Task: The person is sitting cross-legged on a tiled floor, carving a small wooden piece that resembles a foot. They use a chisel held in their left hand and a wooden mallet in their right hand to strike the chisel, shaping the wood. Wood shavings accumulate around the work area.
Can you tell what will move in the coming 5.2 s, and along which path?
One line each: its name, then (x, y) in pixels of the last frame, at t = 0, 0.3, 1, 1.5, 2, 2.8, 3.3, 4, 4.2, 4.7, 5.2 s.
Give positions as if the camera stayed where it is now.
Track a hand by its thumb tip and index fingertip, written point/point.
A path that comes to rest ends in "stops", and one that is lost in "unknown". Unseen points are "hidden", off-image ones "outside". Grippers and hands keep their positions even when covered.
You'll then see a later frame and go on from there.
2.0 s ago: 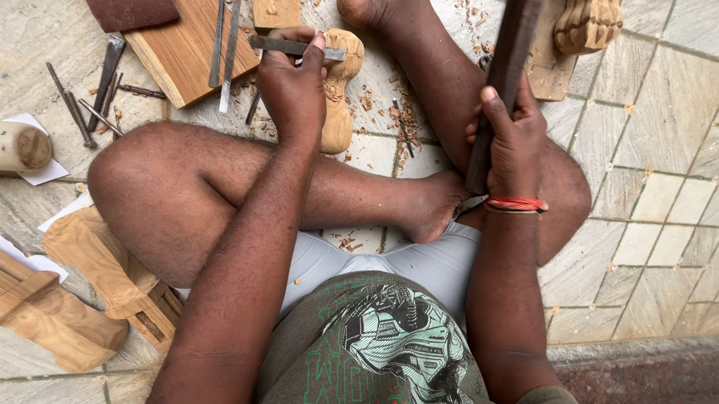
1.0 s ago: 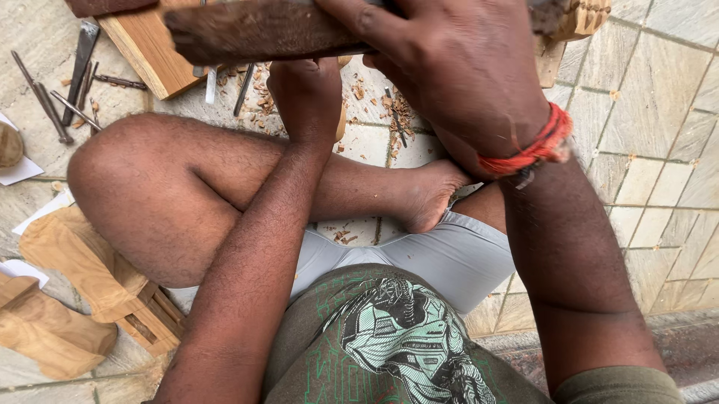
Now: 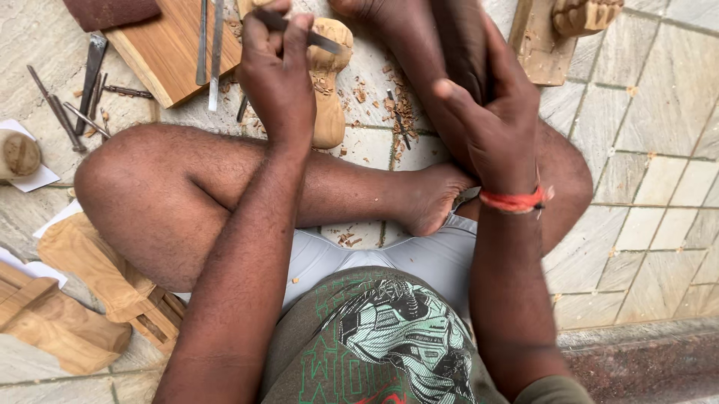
flat steel chisel: (297, 30) (303, 11) (398, 54) (397, 48) (393, 42) (405, 49) (378, 37) (301, 22) (277, 17) (326, 21) (369, 25)
dark wooden mallet stick: (463, 47) (496, 85) (489, 73) (485, 79) (464, 79) (508, 58) (442, 54) (489, 93) (484, 97) (468, 87) (461, 79)
left hand: (300, 21)/(291, 19) outside/(283, 2) (438, 56)/(435, 58) (433, 44)/(431, 48) (426, 33)/(431, 34) (430, 41)/(434, 52) (407, 13)/(415, 19) outside outside outside/(337, 7) outside/(396, 6)
right hand: (433, 87)/(475, 18) (488, 100)/(483, 88) (486, 93)/(483, 77) (443, 118)/(485, 87) (438, 123)/(483, 85) (459, 123)/(515, 86) (433, 126)/(483, 72) (466, 127)/(488, 90) (467, 130)/(485, 94) (453, 121)/(471, 85) (446, 112)/(465, 76)

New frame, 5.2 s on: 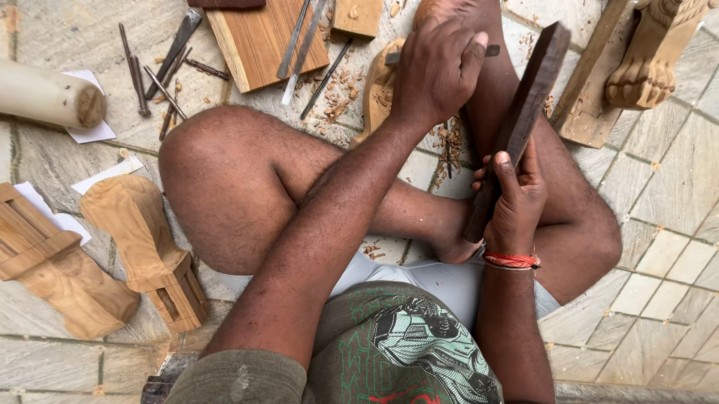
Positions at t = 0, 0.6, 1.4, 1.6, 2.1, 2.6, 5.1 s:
flat steel chisel: (443, 55) (440, 44) (371, 24) (354, 19) (374, 32) (373, 45) (369, 63)
dark wooden mallet stick: (520, 126) (541, 96) (511, 85) (521, 135) (522, 152) (497, 150) (451, 77)
left hand: (479, 38)/(471, 43) (467, 19)/(467, 28) outside/(383, 10) outside (381, 22)/(376, 9) (374, 24)/(370, 43) (366, 47)/(367, 43)
right hand: (500, 154)/(522, 123) (487, 144)/(549, 109) (478, 150)/(533, 102) (496, 174)/(531, 132) (500, 181)/(524, 145) (474, 178)/(505, 136) (459, 114)/(479, 52)

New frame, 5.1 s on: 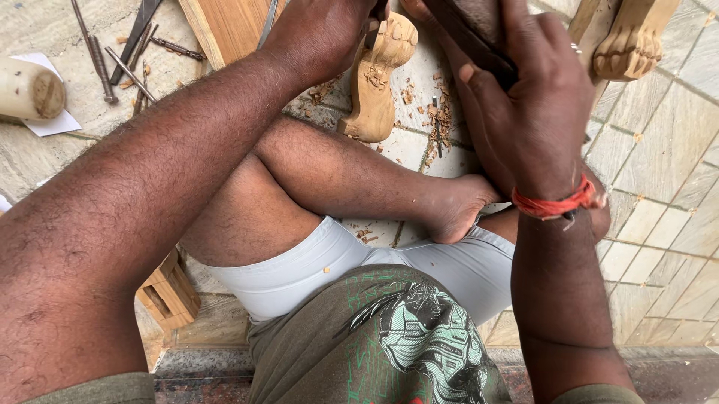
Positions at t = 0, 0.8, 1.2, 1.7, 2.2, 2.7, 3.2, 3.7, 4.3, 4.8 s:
flat steel chisel: (374, 25) (370, 27) (372, 21) (374, 24) (368, 32) (367, 36) (365, 37) (356, 37) (379, 23) (382, 31)
dark wooden mallet stick: (474, 31) (463, 38) (449, 40) (455, 40) (467, 30) (477, 15) (482, 5) (458, 21) (505, 113) (532, 29)
left hand: (372, 6)/(372, 2) (366, 22)/(365, 11) (360, 22)/(361, 11) (362, 24)/(364, 12) (370, 35)/(369, 23) (364, 28)/(357, 26) (364, 29)/(357, 29) (356, 35)/(353, 34) (504, 224)/(512, 207) (510, 228)/(514, 213)
right hand: (480, 74)/outside (465, 85)/(503, 13) (456, 89)/(493, 15) (456, 82)/(492, 10) (458, 53)/(473, 27) (470, 39)/(479, 2) (464, 25)/outside (459, 61)/outside (498, 154)/(509, 108) (505, 55)/(531, 17)

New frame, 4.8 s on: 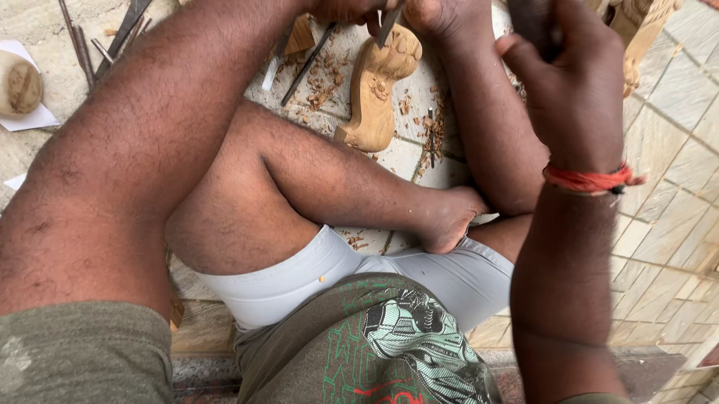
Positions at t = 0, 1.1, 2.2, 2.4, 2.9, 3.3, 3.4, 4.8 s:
flat steel chisel: (389, 22) (390, 17) (372, 9) (380, 16) (383, 22) (382, 24) (380, 24) hidden
dark wooden mallet stick: (534, 25) (528, 14) (507, 33) (519, 36) (513, 24) (468, 24) (471, 28) (477, 143)
left hand: (504, 219)/(507, 206) (499, 225)/(500, 213) (481, 175)/(479, 167) (407, 68)/(406, 65) (389, 17)/(388, 16) stops
right hand: (508, 48)/(533, 14) (497, 40)/outside (478, 62)/outside (487, 66)/outside (488, 57)/(507, 9) (471, 61)/outside (469, 67)/outside (468, 175)/(479, 139)

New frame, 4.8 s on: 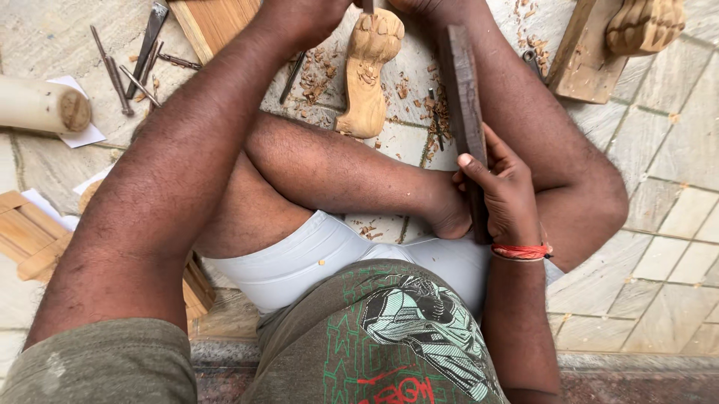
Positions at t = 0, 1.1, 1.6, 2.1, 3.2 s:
dark wooden mallet stick: (467, 126) (467, 21) (473, 27) (497, 21) (444, 45)
right hand: (460, 160)/(472, 121) (449, 25)/(459, 20) (457, 18)/(473, 24) (458, 23)/(473, 27) (432, 86)/(476, 9)

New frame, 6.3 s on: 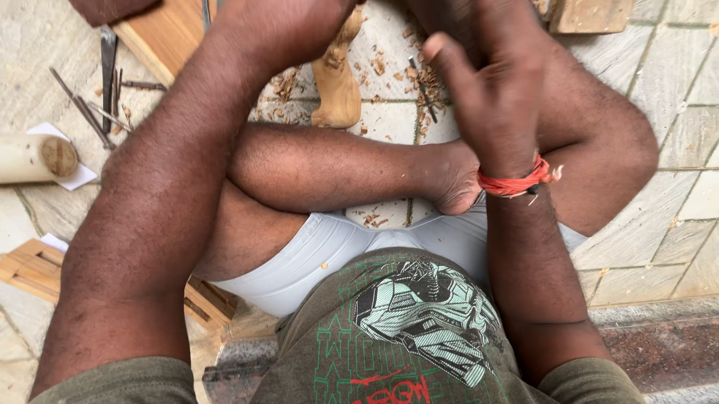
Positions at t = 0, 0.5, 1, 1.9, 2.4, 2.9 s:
dark wooden mallet stick: (455, 25) (472, 34) (447, 34) (490, 36) outside outside
right hand: (434, 48)/outside (434, 54)/outside (436, 78)/outside (453, 54)/outside (452, 5)/(474, 2) (440, 20)/outside

